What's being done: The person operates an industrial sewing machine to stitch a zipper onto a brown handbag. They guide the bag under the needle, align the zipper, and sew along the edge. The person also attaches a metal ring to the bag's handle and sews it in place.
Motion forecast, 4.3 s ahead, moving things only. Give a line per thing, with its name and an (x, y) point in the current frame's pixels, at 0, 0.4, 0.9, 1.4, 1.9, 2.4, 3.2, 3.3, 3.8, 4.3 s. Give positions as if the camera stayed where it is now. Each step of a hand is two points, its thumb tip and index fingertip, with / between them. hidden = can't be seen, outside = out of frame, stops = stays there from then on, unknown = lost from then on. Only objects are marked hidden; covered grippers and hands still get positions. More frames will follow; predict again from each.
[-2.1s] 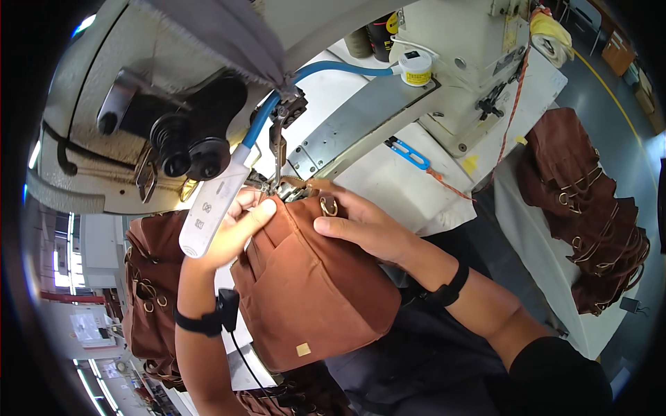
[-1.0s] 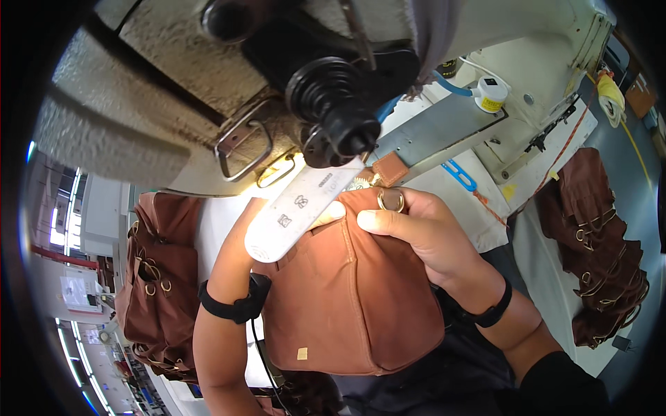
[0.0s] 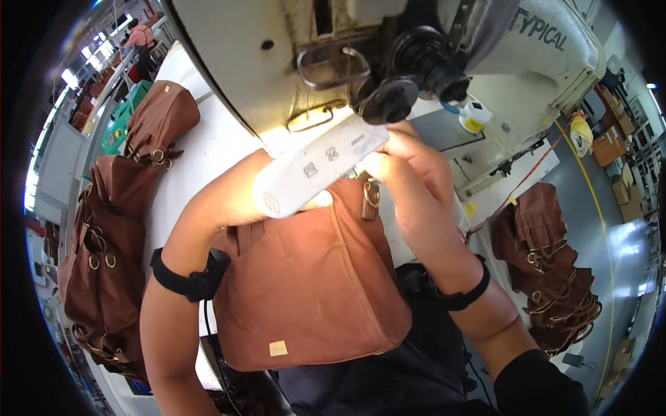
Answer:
brown handbag with zipper: (310, 279) (313, 279) (314, 276) (324, 275) (329, 270) (328, 269) (323, 268) (325, 268) (311, 269) (267, 233)
left hand: (325, 207)/(334, 139) (328, 208)/(329, 136) (327, 204)/(316, 158) (327, 198)/(321, 146) (325, 201)/(324, 150) (326, 204)/(325, 146) (314, 198)/(317, 156) (311, 193)/(314, 153) (292, 194)/(284, 144) (232, 286)/(219, 249)
right hand: (361, 167)/(353, 162) (344, 180)/(348, 162) (347, 204)/(350, 211) (353, 181)/(384, 207) (353, 169)/(379, 190) (350, 170)/(372, 183) (349, 169)/(364, 170) (350, 166)/(365, 164) (356, 206)/(347, 203) (321, 230)/(320, 235)

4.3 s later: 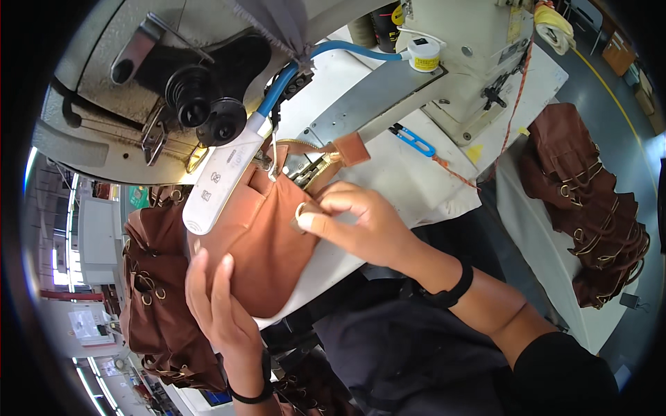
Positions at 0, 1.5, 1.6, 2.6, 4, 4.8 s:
brown handbag with zipper: (260, 237) (229, 242) (222, 246) (232, 254) (233, 235) (229, 239)
left hand: (243, 288)/(225, 262) (293, 241)/(278, 200) (292, 242)/(277, 202) (305, 234)/(275, 193) (293, 214)/(282, 210) (292, 212)/(280, 211)
right hand: (308, 221)/(312, 224) (302, 228)/(287, 196) (302, 228)/(286, 195) (314, 211)/(292, 199) (306, 231)/(302, 223) (317, 236)/(311, 215)

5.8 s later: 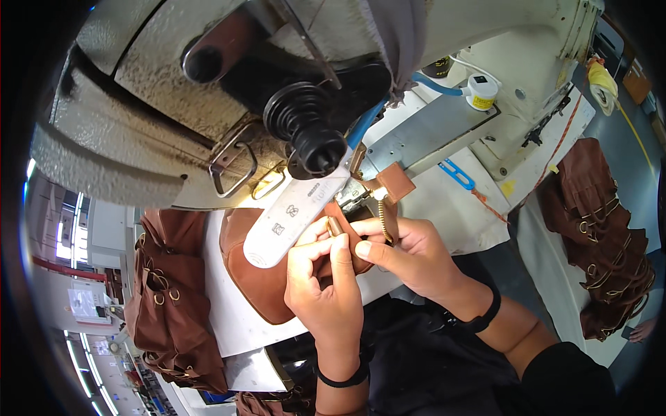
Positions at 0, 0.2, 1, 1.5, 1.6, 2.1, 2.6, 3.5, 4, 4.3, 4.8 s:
brown handbag with zipper: (273, 275) (272, 275) (273, 270) (273, 271) (270, 268) (282, 229) (284, 236) (259, 224) (252, 217) (257, 218) (255, 212)
left hand: (343, 240)/(332, 240) (341, 235)/(331, 234) (330, 223)/(326, 220) (320, 210)/(317, 209) (316, 204)/(314, 203) (327, 240)/(317, 224) (335, 248)/(338, 224) (328, 244)/(332, 210) (332, 234)/(337, 208) (332, 233)/(335, 210) (328, 234)/(333, 213)
right hand: (362, 248)/(343, 232) (362, 243)/(342, 229) (354, 233)/(338, 229) (350, 219)/(346, 231) (350, 215)/(345, 226) (362, 233)/(353, 218) (359, 231)/(339, 227) (360, 199)/(364, 219) (372, 184)/(358, 177) (369, 164)/(383, 182) (371, 176)/(360, 176)

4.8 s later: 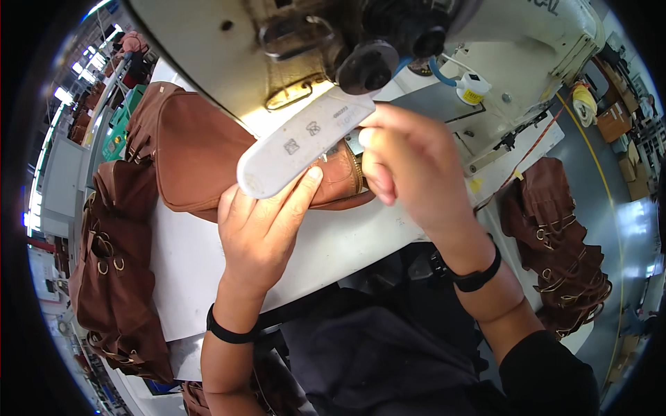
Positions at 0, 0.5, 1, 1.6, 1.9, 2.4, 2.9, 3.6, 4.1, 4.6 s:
brown handbag with zipper: (229, 161) (233, 162) (228, 174) (235, 160) (226, 165) (210, 169) (213, 169) (219, 169) (304, 167) (319, 166)
left hand: (299, 201)/(312, 175) (302, 203)/(314, 172) (304, 202)/(316, 175) (304, 198)/(315, 174) (302, 196)/(316, 172) (298, 195)/(312, 168) (297, 198)/(312, 170) (303, 204)/(312, 170) (308, 206)/(285, 152) (316, 191)/(312, 163)
right hand: (366, 138)/(353, 136) (344, 184)/(335, 153) (343, 180)/(338, 154) (347, 181)/(338, 150) (346, 175)/(337, 150) (343, 172)/(338, 144) (344, 171)/(339, 146) (344, 169)/(342, 144) (335, 215)/(333, 177) (330, 123)/(349, 113)

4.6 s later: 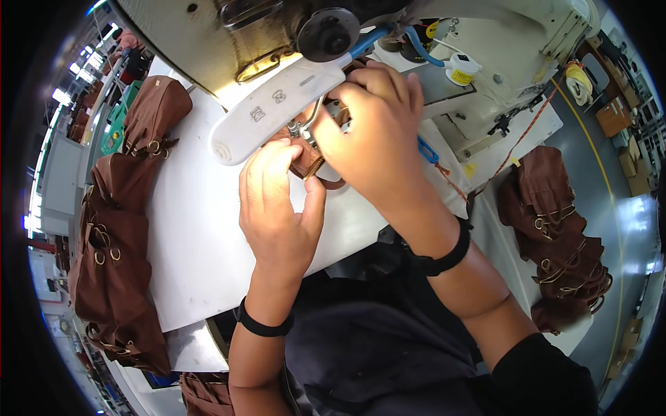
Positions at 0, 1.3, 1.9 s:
left hand: (302, 176)/(295, 147) (285, 181)/(298, 159) (283, 176)/(294, 158)

